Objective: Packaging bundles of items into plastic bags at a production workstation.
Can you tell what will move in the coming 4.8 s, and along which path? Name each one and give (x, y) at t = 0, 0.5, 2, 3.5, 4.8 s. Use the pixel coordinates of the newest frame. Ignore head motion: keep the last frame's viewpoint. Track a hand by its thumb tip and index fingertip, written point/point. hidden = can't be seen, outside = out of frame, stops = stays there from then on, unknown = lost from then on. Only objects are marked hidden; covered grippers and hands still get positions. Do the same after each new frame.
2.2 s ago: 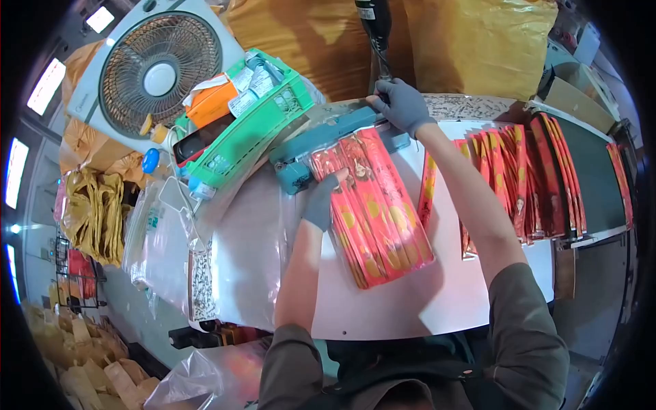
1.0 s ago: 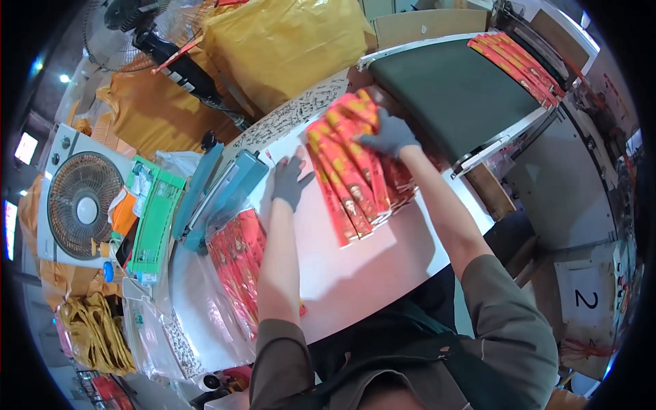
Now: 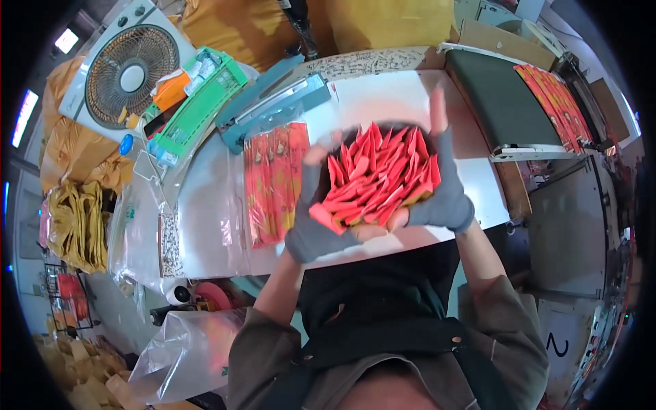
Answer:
bundle of long red packets: (374, 179) (360, 274) (334, 286) (348, 277) (354, 255)
small clear plastic bag: hidden hidden (213, 216) (277, 203) (351, 217)
left hand: (402, 227)/(331, 127) (363, 259)/(369, 225) (197, 235)/(190, 227) (309, 230)/(304, 226) (320, 265)/(311, 270)
right hand: (394, 228)/(436, 94) (350, 230)/(332, 222) (321, 225)/(319, 228) (319, 223)/(313, 220) (405, 256)/(398, 228)

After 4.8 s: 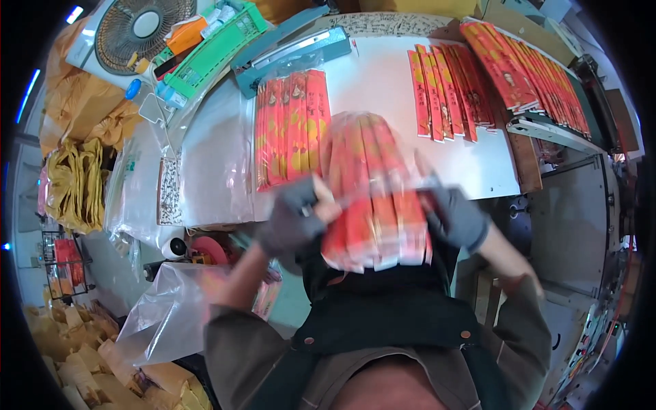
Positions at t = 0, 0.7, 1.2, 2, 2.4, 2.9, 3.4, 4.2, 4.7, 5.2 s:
bagged pack of red packets: (292, 128) (292, 128) (292, 128) (292, 128) (277, 201) (151, 293) (167, 352) hidden hidden hidden
bundle of long red packets: (374, 195) (358, 138) (318, 107) (310, 106) (303, 151) (153, 248) (171, 332) hidden hidden hidden
small clear plastic bag: (371, 159) (352, 122) (317, 102) (308, 103) (300, 147) (150, 246) (170, 332) hidden hidden hidden
bundle of long red packets: hidden hidden (436, 80) (436, 80) (436, 80) (436, 80) (436, 80) (436, 80) (441, 90) (434, 97)
teal heat sealer with hinged arm: (290, 53) (290, 53) (278, 43) (278, 54) (289, 53) stops
large clear sack with green print: (184, 311) (184, 311) (184, 311) (184, 311) (184, 311) (183, 321) (197, 315) (184, 297) stops
left hand: (335, 205)/(325, 211) (337, 109)/(295, 47) (302, 73)/(308, 74) (286, 72)/(296, 76) (270, 131)/(279, 125) (124, 335)/(112, 338) (148, 368)/(139, 361) (237, 230)/(233, 211) (362, 102)/(361, 90) (434, 81)/(427, 73)
right hand: (422, 206)/(417, 177) (383, 90)/(367, 68) outside (324, 33)/(326, 12) (329, 125)/(318, 121) (138, 212)/(138, 213) (182, 330)/(157, 320) (254, 125)/(249, 115) (463, 76)/(482, 60) (440, 74)/(462, 77)

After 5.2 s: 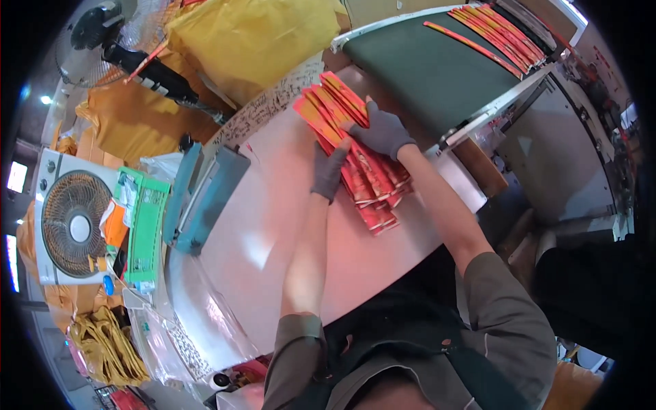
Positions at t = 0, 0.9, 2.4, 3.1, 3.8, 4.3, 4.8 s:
bundle of long red packets: (355, 152) (296, 270) (333, 329) (335, 325) (340, 325) (345, 325) (347, 324)
small clear plastic bag: hidden hidden (213, 305) (218, 310) (251, 290) stops
left hand: (343, 141)/(334, 131) (326, 319)/(259, 253) (210, 323)/(203, 322) (216, 322)/(216, 323) (272, 311)/(274, 306) (283, 305)/(281, 301) (285, 302)/(283, 300)
right hand: (346, 127)/(373, 105) (330, 333)/(310, 188) (286, 299)/(280, 300) (290, 295)/(285, 295) (286, 299)/(282, 289) (293, 292)/(291, 285) (296, 291)/(292, 285)

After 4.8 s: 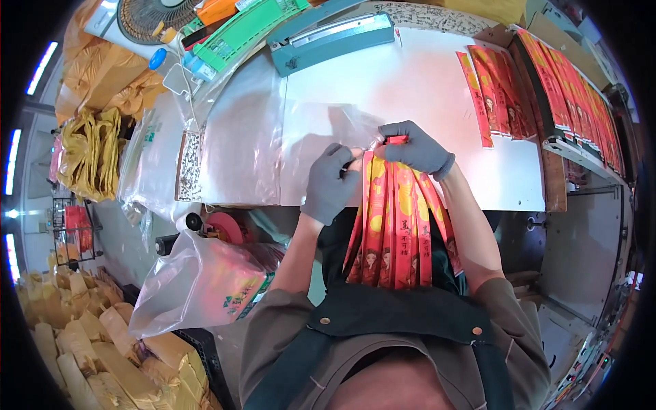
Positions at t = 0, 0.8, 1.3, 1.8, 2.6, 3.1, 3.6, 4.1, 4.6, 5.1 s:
bundle of long red packets: (396, 220) (399, 219) (401, 214) (396, 214) (389, 216) (401, 194) (415, 110) (384, 113) (366, 81) (369, 83)
small clear plastic bag: (328, 133) (334, 120) (340, 118) (337, 110) (348, 129) (393, 141) (418, 94) (381, 103) (364, 78) (367, 80)
left hand: (358, 160)/(357, 156) (329, 125)/(329, 127) (384, 173)/(373, 160) (367, 142)/(368, 145) (359, 205)/(356, 200) (352, 193)/(347, 200) (369, 64)/(360, 43) (381, 82)/(379, 74) (340, 58)/(338, 53) (335, 61)/(339, 58)
right hand: (379, 154)/(376, 148) (389, 155)/(382, 149) (386, 144)/(373, 121) (375, 155)/(366, 140) (387, 160)/(381, 132) (446, 195)/(442, 167) (466, 74)/(477, 37) (366, 2)/outside (358, 2)/(368, 3) (361, 8)/outside

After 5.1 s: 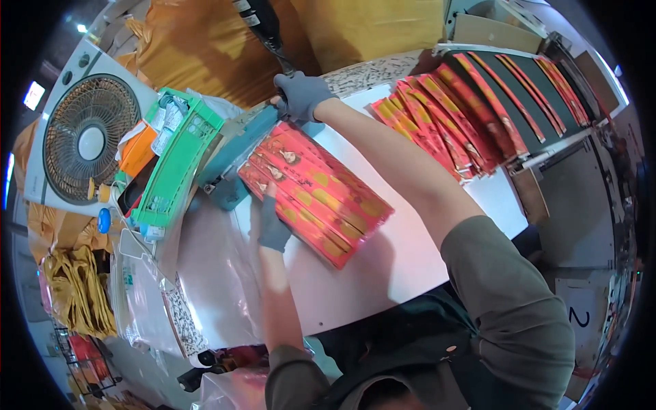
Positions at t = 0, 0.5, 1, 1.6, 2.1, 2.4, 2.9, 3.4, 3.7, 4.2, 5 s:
bundle of long red packets: (314, 195) (291, 237) stops
small clear plastic bag: (311, 192) (288, 232) stops
bundle of long red packets: (441, 125) (441, 125) (421, 131) (425, 283) (433, 242) (420, 293) (389, 315) (387, 318) (390, 317) (390, 321) (388, 324)
small clear plastic bag: hidden hidden hidden hidden hidden hidden (218, 294) (218, 294) (221, 297) (224, 300) (295, 292)
left hand: (270, 185)/(273, 173) (353, 172)/(345, 157) (401, 112)/(397, 109) (435, 312)/(429, 288) (452, 302)/(393, 221) (436, 314)/(408, 253) (252, 305)/(246, 293) (241, 315)/(234, 304) (235, 318)/(229, 312) (252, 294)/(248, 296) (324, 300)/(320, 298)
right hand: (274, 104)/(278, 86) (465, 107)/(477, 84) (430, 103)/(449, 90) (444, 316)/(435, 259) (455, 303)/(492, 147) (452, 315)/(433, 239) (350, 281)/(345, 282) (345, 281)/(340, 281) (351, 279)/(344, 277) (346, 282)/(344, 282) (335, 291)/(325, 276)

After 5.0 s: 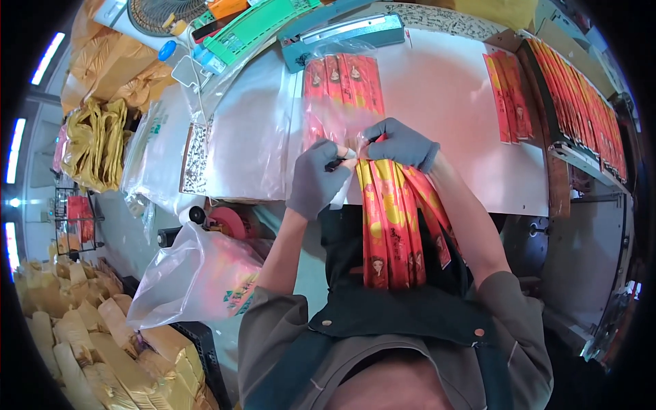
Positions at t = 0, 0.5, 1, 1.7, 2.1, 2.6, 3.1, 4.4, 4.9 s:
bundle of long red packets: (398, 220) (395, 223) (398, 222) (414, 226) (404, 210) (447, 97) (472, 107) (368, 84) (365, 102)
small clear plastic bag: (334, 128) (333, 126) (338, 130) (336, 142) (407, 164) (444, 123) (480, 89) (365, 72) (366, 92)
left hand: (351, 163)/(348, 159) (348, 158)/(343, 152) (347, 167)/(341, 162) (398, 169)/(392, 162) (390, 243)/(374, 238) (386, 46)/(380, 47) (451, 59)/(441, 36) (343, 56)/(344, 51) (352, 66)/(338, 52)
right hand: (366, 155)/(360, 145) (364, 157)/(360, 153) (363, 160)/(359, 156) (398, 156)/(390, 147) (423, 236)/(422, 197) (528, 136)/(530, 121) (547, 72)/(564, 70) (369, 1)/(377, 2) (414, 28)/outside

